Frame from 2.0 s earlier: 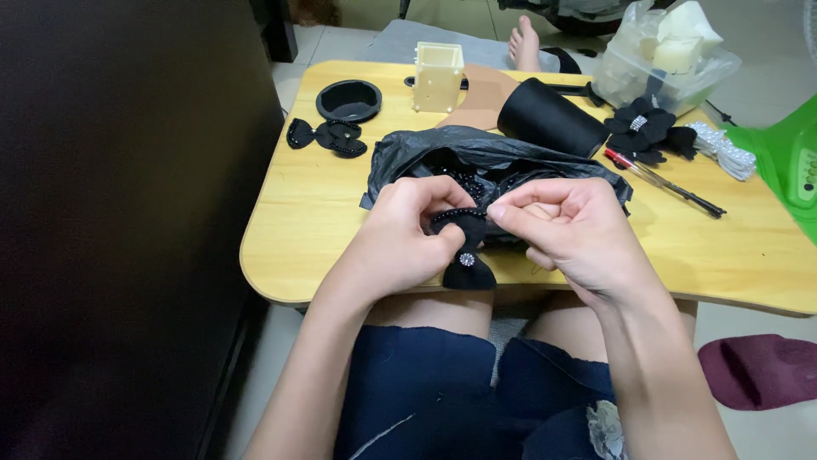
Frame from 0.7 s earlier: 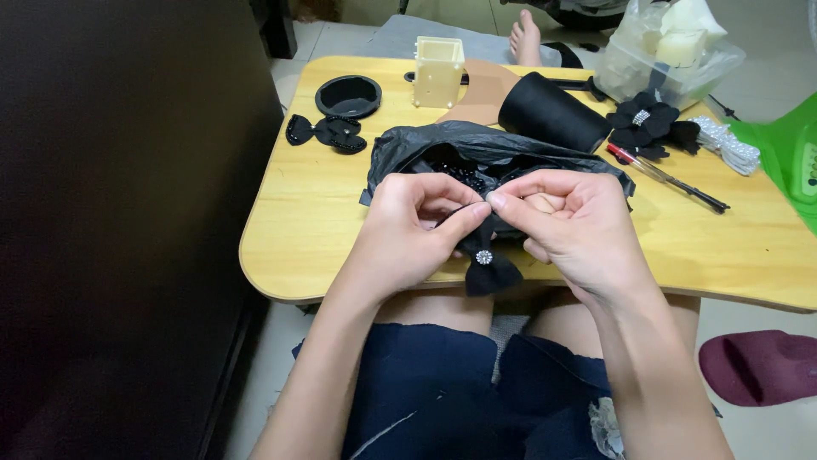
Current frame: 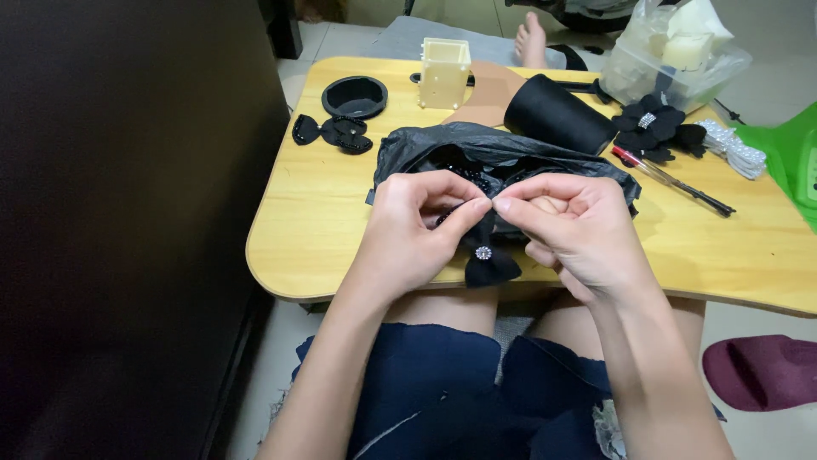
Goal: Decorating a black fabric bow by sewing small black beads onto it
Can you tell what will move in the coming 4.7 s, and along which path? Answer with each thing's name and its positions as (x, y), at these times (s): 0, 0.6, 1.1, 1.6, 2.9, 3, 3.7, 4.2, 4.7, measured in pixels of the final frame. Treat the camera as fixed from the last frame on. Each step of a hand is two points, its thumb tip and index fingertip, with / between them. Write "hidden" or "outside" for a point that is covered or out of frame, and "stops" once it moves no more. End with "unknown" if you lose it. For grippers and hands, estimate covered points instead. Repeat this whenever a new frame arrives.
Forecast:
black fabric bow with rhinestone center: (483, 250) (486, 253) (486, 252) (483, 252) (336, 231) (336, 228) (419, 222) stops
thin sewing needle: hidden hidden hidden hidden (599, 122) (553, 135) (434, 176) (432, 190) (434, 190)
left hand: (476, 210)/(484, 206) (483, 214)/(486, 208) (478, 211)/(486, 205) (476, 215)/(483, 207) (322, 192)/(323, 182) (321, 189)/(322, 178) (406, 183)/(406, 167) (417, 186)/(420, 174) (422, 188)/(425, 177)
right hand: (504, 208)/(505, 199) (505, 207)/(507, 200) (511, 204)/(511, 197) (510, 205)/(511, 196) (593, 125)/(584, 128) (549, 143)/(541, 162) (446, 188)/(435, 188) (445, 203)/(429, 207) (449, 204)/(433, 208)

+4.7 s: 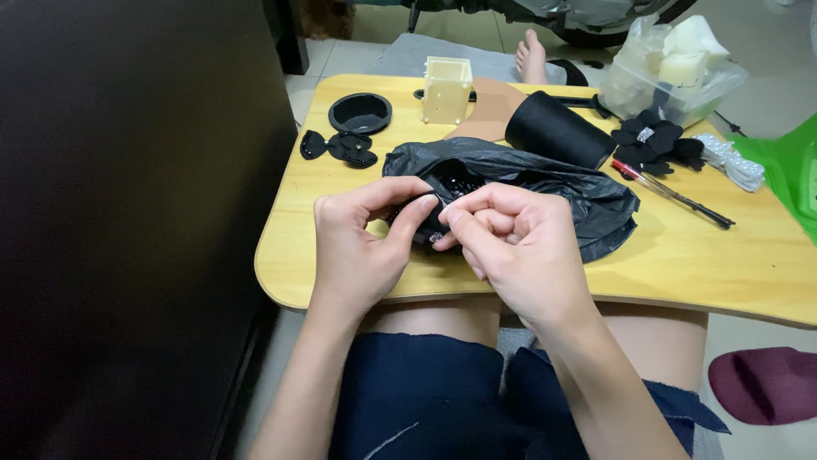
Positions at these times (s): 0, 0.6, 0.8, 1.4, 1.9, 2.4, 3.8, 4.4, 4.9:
black fabric bow with rhinestone center: (433, 234) (439, 230) (441, 230) (458, 231) (470, 233) (460, 232) (456, 258) (421, 255) (413, 228)
thin sewing needle: (442, 202) (448, 197) (451, 196) (462, 185) (471, 182) (461, 175) (475, 194) hidden hidden
left hand: (429, 200)/(433, 190) (434, 195)/(441, 191) (441, 195)/(447, 193) (447, 222)/(464, 198) (465, 215)/(475, 200) (460, 203)/(464, 192) (459, 215)/(461, 199) (424, 214)/(431, 204) (398, 186)/(397, 177)
right hand: (456, 216)/(441, 219) (460, 211)/(445, 218) (460, 209)/(447, 212) (455, 217)/(472, 184) (478, 206)/(487, 209) (501, 198)/(505, 197) (483, 176)/(464, 190) (590, 156)/(566, 167) (465, 197)/(471, 162)

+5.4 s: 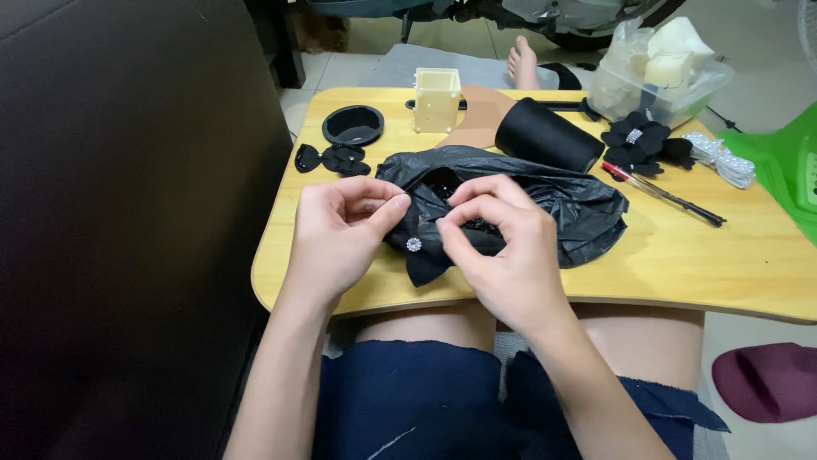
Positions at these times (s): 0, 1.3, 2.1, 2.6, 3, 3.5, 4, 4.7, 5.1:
black fabric bow with rhinestone center: (414, 243) (372, 257) (378, 268) (419, 290) (417, 291) (421, 292) (418, 287) stops
left hand: (405, 204)/(406, 195) (370, 209)/(375, 203) (378, 231)/(386, 224) (424, 256)/(427, 250) (422, 256)/(425, 253) (427, 257)/(430, 254) (432, 256)/(432, 248) stops
right hand: (444, 227)/(444, 233) (511, 184)/(501, 188) (508, 191)/(509, 183) (429, 224)/(422, 242) (441, 224)/(439, 233) (445, 222)/(443, 236) (456, 215)/(450, 233) (534, 180)/(524, 191) (554, 170)/(542, 176)

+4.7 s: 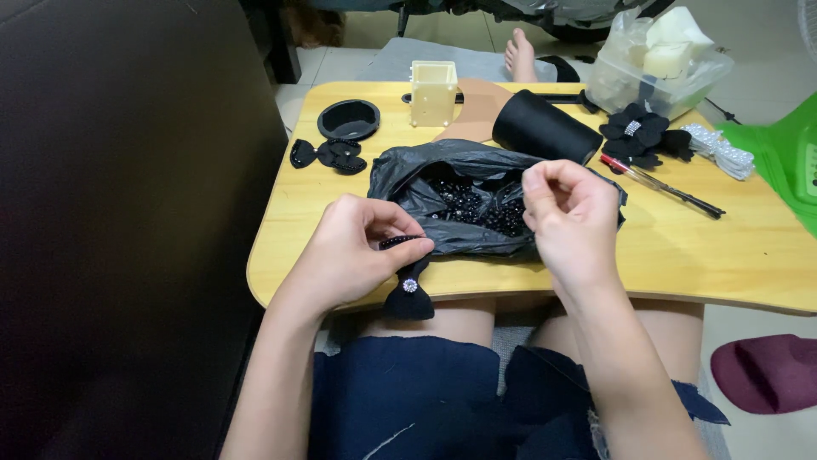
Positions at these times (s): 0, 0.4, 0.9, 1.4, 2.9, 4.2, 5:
black fabric bow with rhinestone center: (408, 282) (409, 282) (380, 266) (352, 259) (356, 221) (477, 218) (464, 234)
left hand: (424, 251)/(424, 242) (422, 251)/(424, 238) (381, 224)/(386, 211) (350, 218)/(353, 207) (350, 182)/(355, 169) (482, 176)/(486, 181) (476, 202)/(486, 210)
right hand: (529, 174)/(519, 185) (549, 163)/(537, 170) (447, 175)/(426, 173) (463, 207)/(457, 215) (625, 180)/(625, 189) (639, 202)/(638, 202) (680, 191)/(680, 184)

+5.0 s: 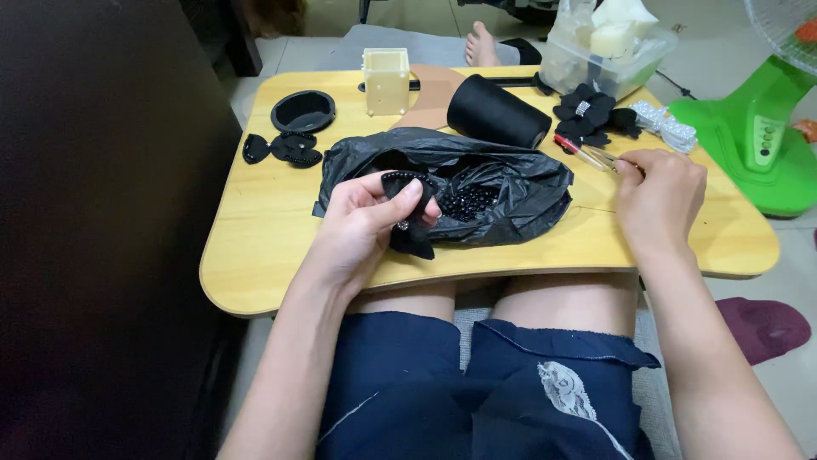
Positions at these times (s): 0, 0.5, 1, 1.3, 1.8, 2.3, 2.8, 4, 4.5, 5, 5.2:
black fabric bow with rhinestone center: (405, 220) (406, 221) (385, 226) (377, 233) (386, 235) (388, 239) (390, 242) (387, 242) (389, 244) stops
black-handled metal thread snips: (610, 158) (598, 150) (453, 182) (415, 216) (418, 212) (423, 216) (429, 218) (437, 225) (433, 233) (437, 236) (437, 239)
left hand: (414, 187)/(425, 195) (415, 192)/(425, 198) (401, 192)/(404, 198) (403, 198)/(407, 201) (408, 206)/(413, 207) (414, 210)/(415, 213) (419, 215)/(418, 220) (415, 222)/(412, 224) (417, 223)/(414, 226) (416, 226)/(415, 227) (423, 234)/(419, 234)
right hand: (627, 166)/(626, 159) (611, 159)/(610, 150) (468, 135)/(446, 172) (420, 172)/(412, 225) (418, 172)/(417, 225) (419, 175)/(421, 233) (413, 175)/(420, 228) (430, 181)/(423, 210) (420, 185)/(420, 221) (425, 195)/(430, 229) (420, 189)/(420, 222)

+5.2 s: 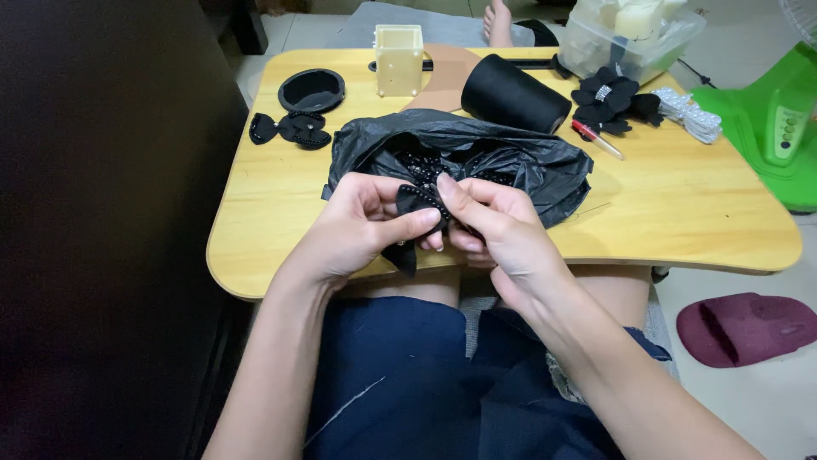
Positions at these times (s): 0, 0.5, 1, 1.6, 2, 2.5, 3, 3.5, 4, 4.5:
black fabric bow with rhinestone center: (406, 235) (406, 236) (382, 209) (378, 210) (374, 213) (355, 208) (312, 187) (298, 186) (249, 186) (286, 205)
black-handled metal thread snips: (460, 224) (459, 225) (535, 191) (634, 147) stops
left hand: (440, 219)/(436, 220) (438, 220)/(436, 221) (389, 178)/(394, 182) (384, 179)/(393, 185) (377, 183)/(388, 186) (348, 168)/(363, 176) (278, 149)/(292, 151) (262, 150)/(275, 150) (209, 151)/(223, 152) (280, 167)/(296, 169)
right hand: (439, 172)/(438, 207) (440, 176)/(435, 208) (639, 96)/(644, 116) (653, 112)/(651, 115) (419, 167)/(429, 134) (392, 212)/(388, 218) (505, 162)/(501, 179) (510, 191)/(510, 202) (566, 146)/(567, 151) (645, 100)/(636, 119)

